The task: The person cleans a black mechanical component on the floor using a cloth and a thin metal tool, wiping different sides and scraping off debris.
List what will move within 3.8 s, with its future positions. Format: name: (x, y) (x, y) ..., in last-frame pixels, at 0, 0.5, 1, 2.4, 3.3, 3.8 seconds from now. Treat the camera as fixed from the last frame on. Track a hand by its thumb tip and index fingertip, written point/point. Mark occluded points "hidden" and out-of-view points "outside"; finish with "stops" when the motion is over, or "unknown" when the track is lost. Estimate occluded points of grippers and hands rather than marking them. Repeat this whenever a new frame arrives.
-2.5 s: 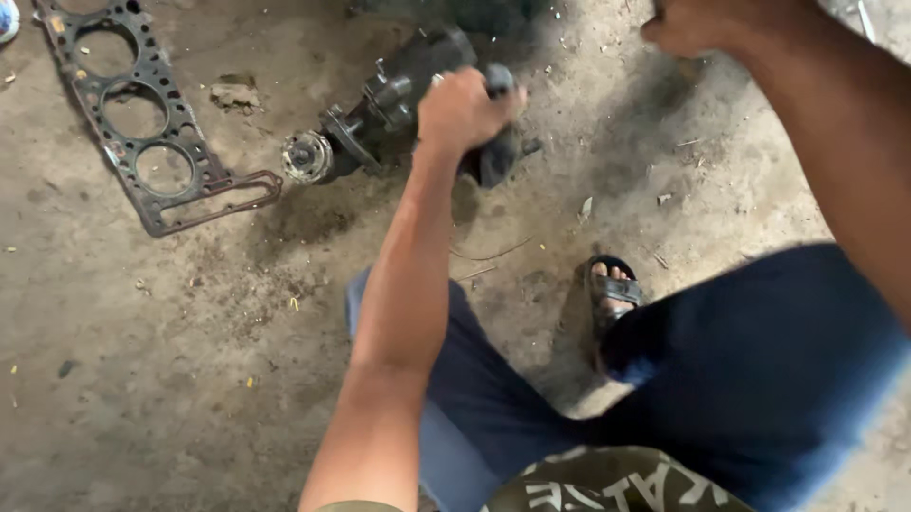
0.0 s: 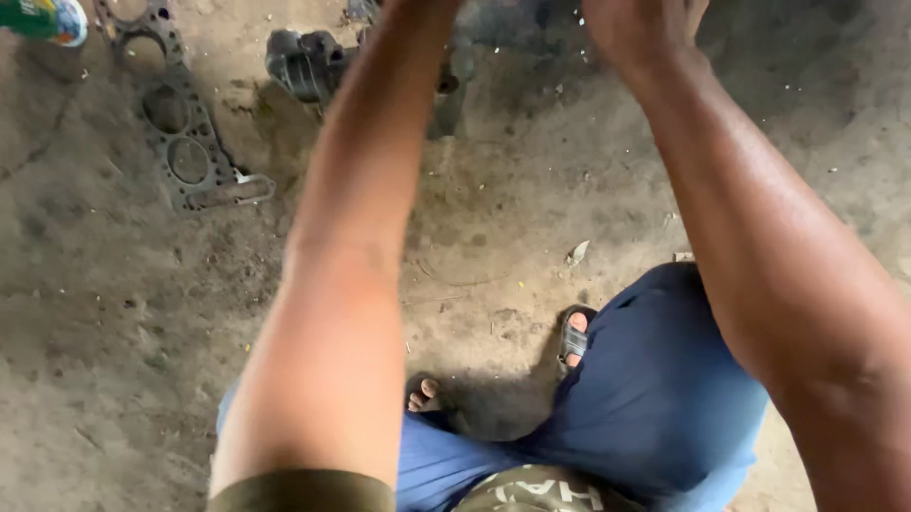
black steering gearbox: (330, 68) (330, 68) (330, 68) (312, 129) (301, 140) (292, 155)
grey-blue cloth: hidden (335, 14) (295, 152) (226, 194) (258, 258) (275, 285)
thin metal blade with yellow tip: hidden hidden outside (460, 81) (406, 19) (380, 150)

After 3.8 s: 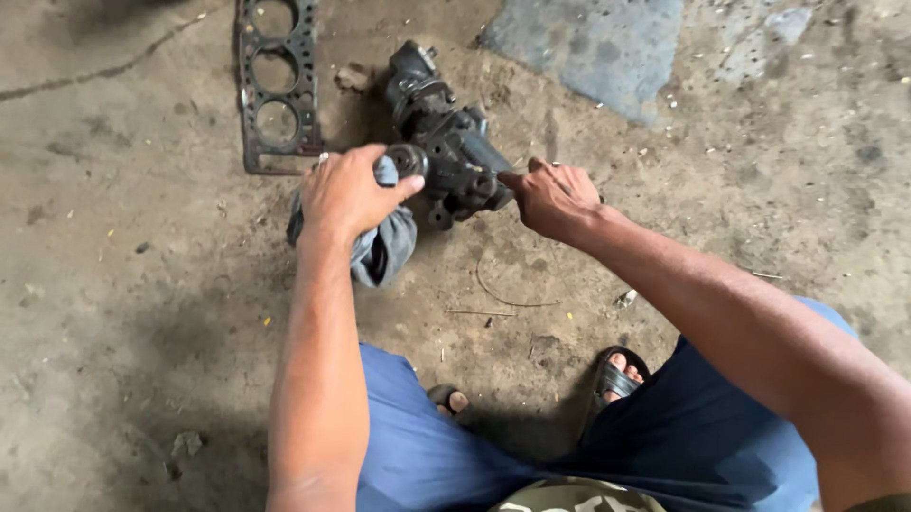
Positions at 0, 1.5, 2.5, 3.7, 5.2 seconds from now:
black steering gearbox: (448, 145) (425, 118) (425, 130) (448, 151) (442, 163)
grey-blue cloth: (373, 239) (363, 187) (353, 205) (394, 236) (390, 240)
thin metal blade with yellow tip: (512, 179) (469, 159) (472, 165) (478, 185) (489, 179)
left hand: (419, 182)/(384, 149) (399, 151)/(385, 135) (378, 156)/(367, 156) (423, 189)/(390, 170) (421, 191)/(387, 167)
right hand: (530, 190)/(504, 179) (485, 179)/(485, 184) (484, 190)/(490, 186) (496, 208)/(501, 203) (514, 184)/(487, 186)

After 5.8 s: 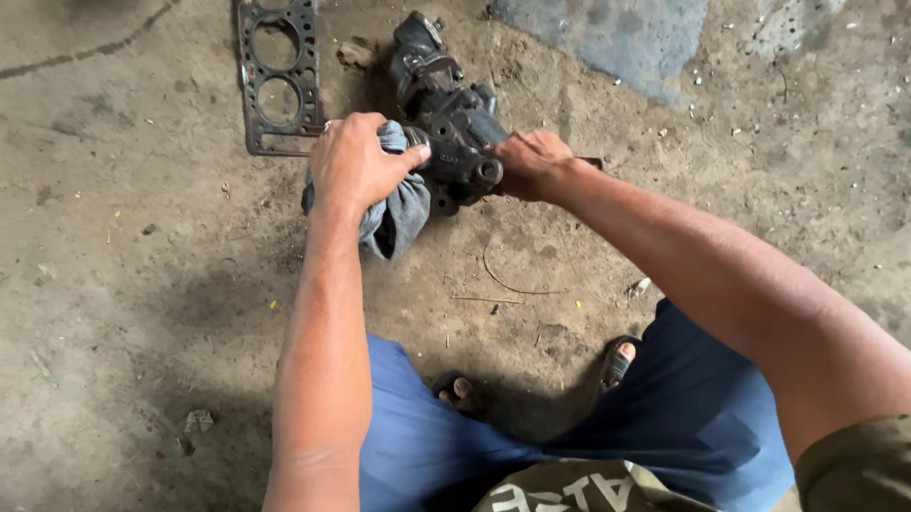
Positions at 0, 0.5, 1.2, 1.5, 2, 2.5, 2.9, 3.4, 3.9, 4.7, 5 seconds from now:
black steering gearbox: (447, 122) (453, 120) (455, 125) (458, 122) (458, 124) (466, 127) (456, 127) (455, 133) (444, 137) (435, 135) (448, 144)
grey-blue cloth: (391, 210) (368, 215) (398, 222) (399, 218) (401, 218) (403, 217) (398, 225) (398, 231) (393, 232) (404, 234) (416, 233)
thin metal blade with yellow tip: (587, 164) hidden hidden hidden (591, 159) (526, 134) (505, 159) (496, 121) (494, 104) hidden hidden
left hand: (425, 154)/(384, 133) (392, 141)/(365, 141) (437, 146)/(393, 142) (441, 142)/(395, 139) (441, 147)/(397, 141) (443, 150)/(400, 146) (429, 143)/(388, 138) (413, 143)/(393, 150) (413, 144)/(390, 151) (417, 144)/(396, 146) (431, 146)/(409, 145)
right hand: (501, 173)/(499, 165) (500, 179)/(502, 171) (502, 180)/(503, 172) (502, 174)/(499, 163) (510, 159)/(494, 145) (550, 142)/(526, 133) (527, 158)/(505, 155) (524, 137)/(503, 123) (515, 111)/(497, 101) (499, 135)/(495, 133) (502, 142)/(491, 130)

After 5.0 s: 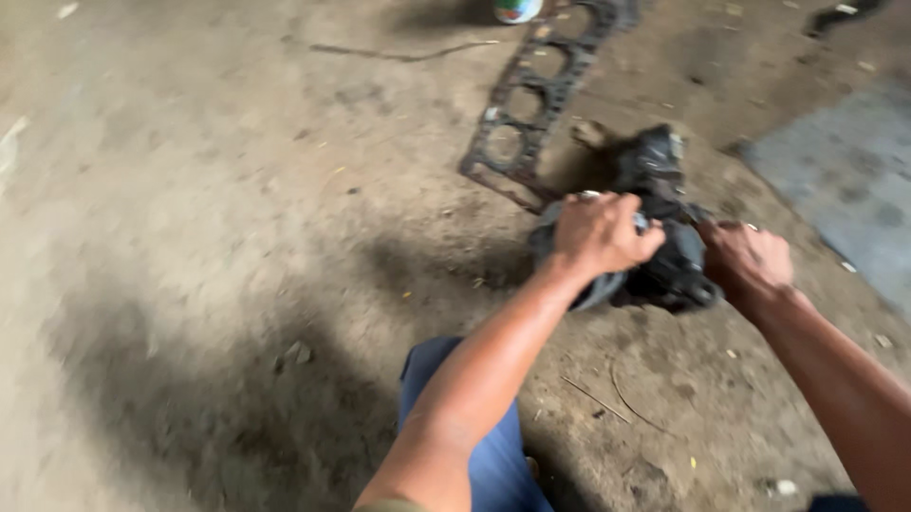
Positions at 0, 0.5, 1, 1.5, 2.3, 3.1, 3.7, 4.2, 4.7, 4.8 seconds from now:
black steering gearbox: (666, 228) (666, 238) (647, 217) (663, 236) (683, 239) (689, 237) (684, 239) (673, 243) (682, 235) (677, 242)
grey-blue cloth: (591, 284) (586, 280) (560, 273) (562, 282) (594, 295) (625, 299) (586, 280) (580, 289) (589, 281) (583, 291)
thin metal blade with yellow tip: hidden (712, 234) (696, 269) (784, 193) (755, 209) (706, 228) (724, 231) (727, 242) (782, 197) (749, 220)
left hand: (652, 222)/(628, 212) (657, 224)/(633, 218) (618, 218)/(592, 217) (621, 225)/(594, 228) (653, 240)/(627, 233) (683, 256)/(655, 240) (634, 239)/(615, 229) stops
right hand: (702, 252)/(694, 238) (720, 264)/(709, 252) (698, 228)/(684, 206) (750, 219)/(744, 222) (707, 212)/(709, 200) (690, 241)/(692, 226) (685, 232)/(692, 220) (686, 228)/(691, 221) (726, 201)/(730, 190) (705, 213)/(707, 202)

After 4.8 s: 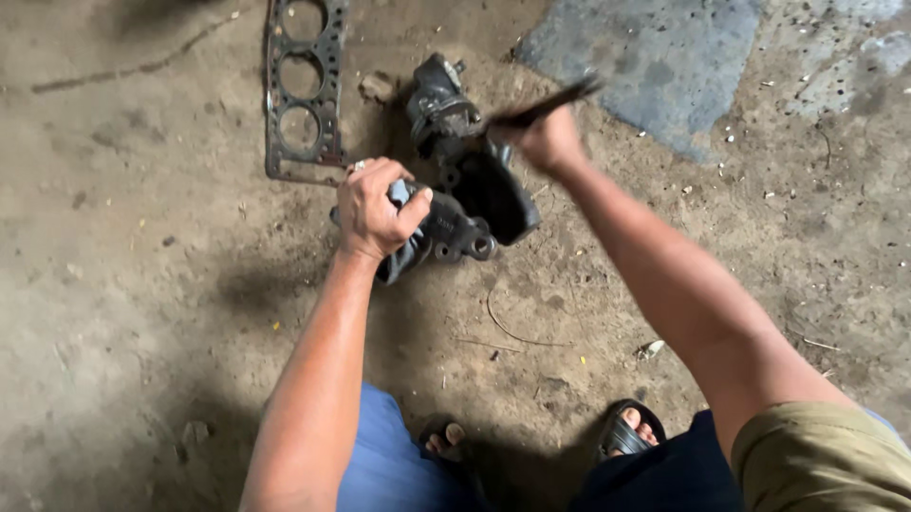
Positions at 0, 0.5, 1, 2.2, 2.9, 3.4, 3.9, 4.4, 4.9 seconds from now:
thin metal blade with yellow tip: (538, 108) (517, 126) (546, 84) (530, 124) (483, 136) (499, 116) (489, 108) (510, 120) (510, 119)
right hand: (497, 119)/(497, 105) (483, 147)/(483, 130) (496, 114)/(496, 101) (494, 143)/(488, 131) (473, 147)/(473, 142) (468, 150)/(475, 135) (470, 147)/(477, 134) (487, 146)/(487, 133) (484, 147)/(484, 130)

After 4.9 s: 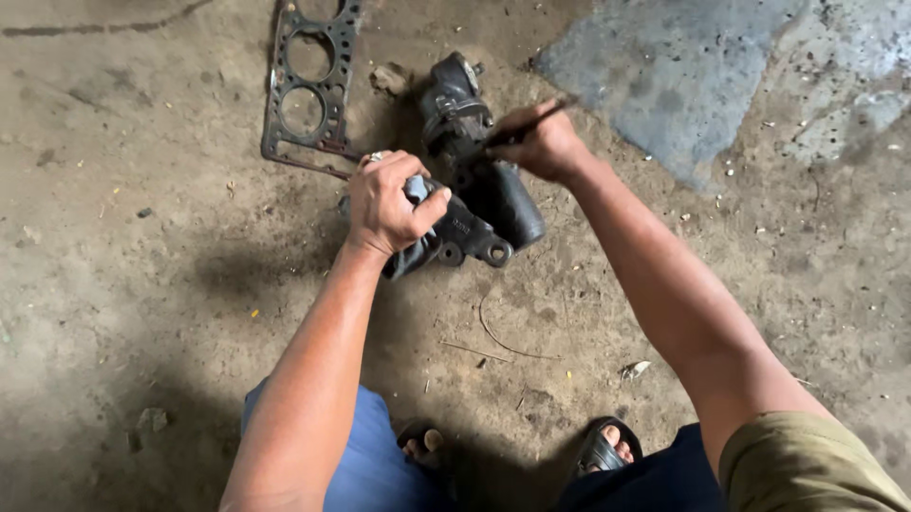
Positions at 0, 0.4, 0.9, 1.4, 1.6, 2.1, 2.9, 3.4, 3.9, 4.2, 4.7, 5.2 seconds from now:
thin metal blade with yellow tip: (524, 125) (526, 119) (501, 142) (558, 82) (549, 95) (550, 91) (517, 67) (514, 58) (531, 47) (515, 69) (487, 117) (483, 71)
left hand: (446, 189)/(422, 184) (444, 190)/(421, 184) (444, 191)/(421, 184) (443, 191)/(420, 184) (444, 189)/(419, 183) (445, 191)/(420, 185) (452, 199)/(428, 191) (453, 200)/(428, 190) (448, 198)/(424, 190) (450, 199)/(425, 191) (450, 209)/(424, 204) (449, 212)/(425, 203)
right hand: (494, 150)/(496, 133) (497, 150)/(499, 137) (490, 152)/(493, 141) (522, 126)/(530, 117) (523, 128)/(529, 125) (523, 125)/(526, 120) (488, 108)/(485, 93) (488, 106)/(489, 93) (498, 89)/(498, 79) (500, 85)/(505, 77) (501, 123)/(476, 112) (479, 106)/(482, 95)

